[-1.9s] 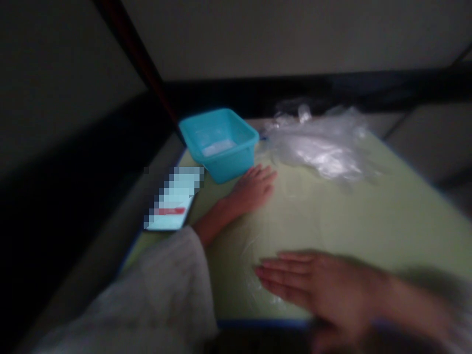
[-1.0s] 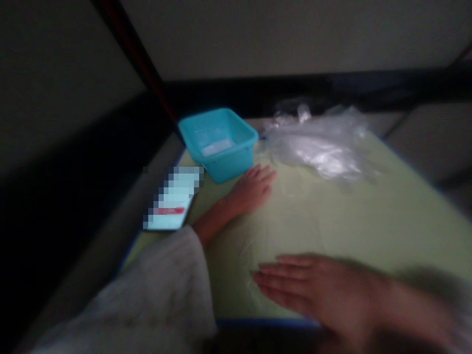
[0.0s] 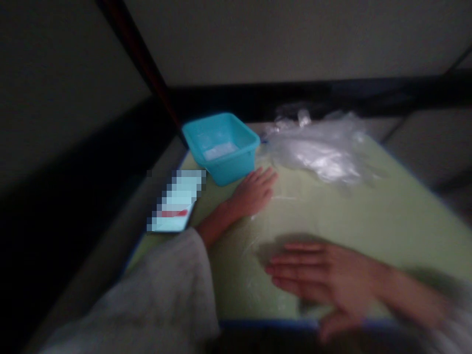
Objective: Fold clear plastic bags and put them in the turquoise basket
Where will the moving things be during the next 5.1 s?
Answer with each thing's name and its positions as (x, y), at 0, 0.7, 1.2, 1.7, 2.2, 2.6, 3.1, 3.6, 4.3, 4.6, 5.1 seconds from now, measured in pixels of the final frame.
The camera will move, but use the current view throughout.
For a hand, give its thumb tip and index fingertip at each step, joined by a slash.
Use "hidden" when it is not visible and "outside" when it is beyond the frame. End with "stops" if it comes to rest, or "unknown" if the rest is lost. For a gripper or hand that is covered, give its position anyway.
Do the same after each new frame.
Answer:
clear plastic bag: (282, 236) (282, 236) (282, 236) (282, 236) (282, 236) (282, 236) (282, 236) (282, 236) (280, 224) stops
left hand: (270, 191)/(276, 177) (291, 247)/(306, 217) (313, 318)/(323, 274) (323, 352)/(334, 292) outside/(339, 298) (327, 349)/(337, 297) (324, 331)/(334, 290) (320, 324)/(333, 285) (306, 285)/(314, 271) stops
right hand: (315, 335)/(271, 285) (315, 241)/(296, 221) (321, 213)/(308, 207) (313, 225)/(296, 214) (274, 237)/(262, 215) (252, 239)/(241, 219) (241, 217)/(234, 200) (330, 189)/(325, 191) (333, 194)/(333, 199) (338, 193)/(337, 197) (337, 194)/(337, 199)

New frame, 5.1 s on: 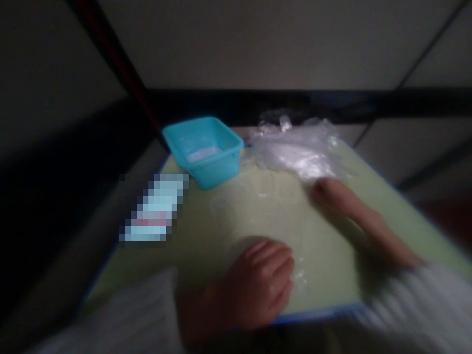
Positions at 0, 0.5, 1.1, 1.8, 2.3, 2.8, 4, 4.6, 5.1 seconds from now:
left hand: (291, 283)/(297, 270) (292, 285)/(300, 271) (293, 285)/(298, 272) (294, 285)/(298, 272) (294, 286)/(299, 272) (296, 293)/(303, 270) (304, 313)/(310, 270) (303, 312)/(310, 271) (299, 299)/(307, 265)
right hand: (317, 194)/(318, 198) (308, 187)/(312, 191) (295, 181)/(298, 189) (290, 192)/(293, 204) (288, 185)/(283, 190) (286, 208)/(273, 199) (282, 223)/(266, 202) (285, 242)/(266, 200) (288, 211)/(275, 189)

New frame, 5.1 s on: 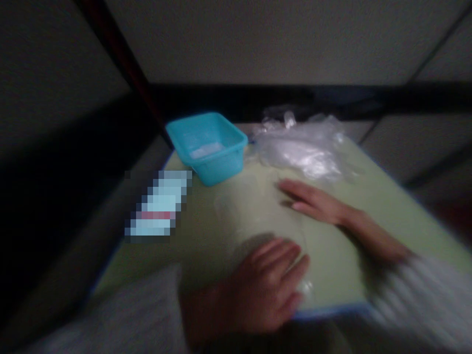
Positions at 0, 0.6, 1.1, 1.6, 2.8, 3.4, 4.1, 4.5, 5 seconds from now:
clear plastic bag: (264, 223) (268, 225) (274, 225) (279, 224) (281, 224) stops
left hand: (303, 298)/(311, 264) (302, 298)/(312, 272) (292, 285)/(303, 264) (290, 273)/(297, 252) (243, 208)/(249, 191) (245, 208)/(257, 204) (250, 210)/(254, 192) (254, 210)/(257, 190) (263, 223)/(274, 197)
right hand: (292, 209)/(279, 187) (293, 213)/(279, 192) (302, 200)/(293, 192) (296, 205)/(284, 191) (294, 201)/(289, 198) (292, 205)/(286, 201) (290, 209)/(285, 204) (290, 209)/(286, 205) (292, 203)/(290, 201)

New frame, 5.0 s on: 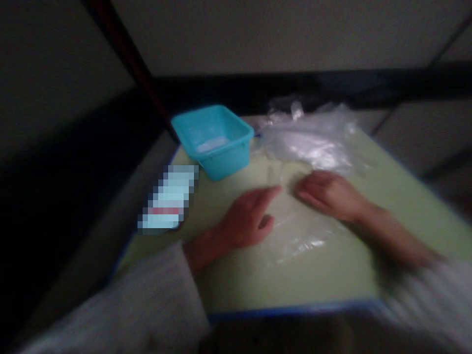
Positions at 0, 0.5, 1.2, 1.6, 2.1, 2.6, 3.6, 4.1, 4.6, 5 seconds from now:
clear plastic bag: (291, 219) (292, 219) (293, 222) (292, 222) (293, 221) (293, 223) (288, 234) (287, 241) (287, 246) (289, 241)
left hand: (270, 217)/(282, 191) (269, 211)/(276, 189) (280, 237)/(284, 203) (276, 241)/(284, 201) (272, 224)/(288, 205) (277, 233)/(288, 207) (299, 302)/(314, 277) (310, 343)/(334, 295) (258, 203)/(271, 186) (257, 199)/(266, 184)
right hand: (300, 197)/(298, 195) (330, 183)/(314, 178) (301, 205)/(312, 215) (302, 206)/(313, 217) (312, 194)/(300, 195) (311, 197)/(297, 194) (291, 216)/(279, 203) (284, 232)/(270, 217) (338, 191)/(319, 195) (324, 195)/(302, 185)

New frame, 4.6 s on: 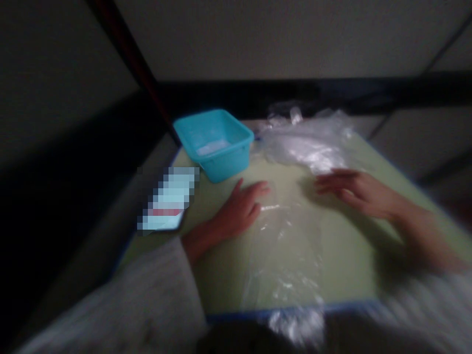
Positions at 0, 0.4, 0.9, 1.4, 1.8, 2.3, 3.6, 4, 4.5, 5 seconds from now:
clear plastic bag: (286, 248) (287, 243) (289, 237) (290, 239) (290, 239) (291, 240) (289, 204) (293, 201) (292, 202) (285, 200)
left hand: (257, 205)/(270, 189) (257, 202)/(266, 187) (261, 194)/(268, 184) (276, 201)/(285, 207) (277, 203)/(285, 207) (276, 201)/(283, 207) (263, 199)/(285, 211) (279, 205)/(284, 210) (277, 204)/(284, 209) (272, 193)/(280, 193)
right hand: (335, 194)/(317, 197) (322, 198)/(300, 187) (312, 191)/(294, 181) (294, 197)/(288, 202) (290, 200)/(287, 207) (297, 232)/(298, 229) (311, 201)/(314, 199) (338, 201)/(318, 196) (313, 231)/(307, 222) (310, 211)/(310, 216)

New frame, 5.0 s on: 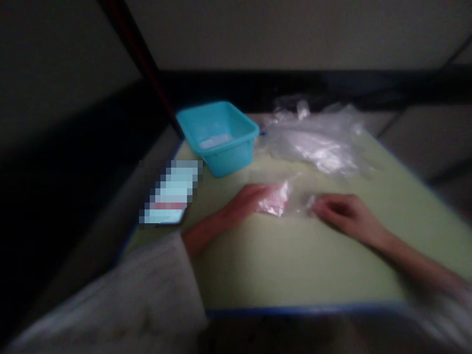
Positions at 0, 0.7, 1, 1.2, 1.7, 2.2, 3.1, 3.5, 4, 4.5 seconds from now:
left hand: (276, 189)/(284, 190) (266, 196)/(253, 161) (275, 207)/(265, 168) (282, 215)/(272, 173) (281, 219)/(278, 174) (264, 203)/(272, 182) (286, 237)/(286, 198) (285, 239)/(286, 202) (278, 233)/(287, 204) (273, 212)/(269, 185)
right hand: (314, 209)/(315, 215) (317, 201)/(322, 185) (318, 202)/(321, 185) (317, 201)/(320, 185) (315, 206)/(319, 189) (315, 196)/(317, 187) (296, 247)/(290, 199) (296, 248)/(290, 200) (296, 227)/(292, 190) (295, 214)/(294, 182)

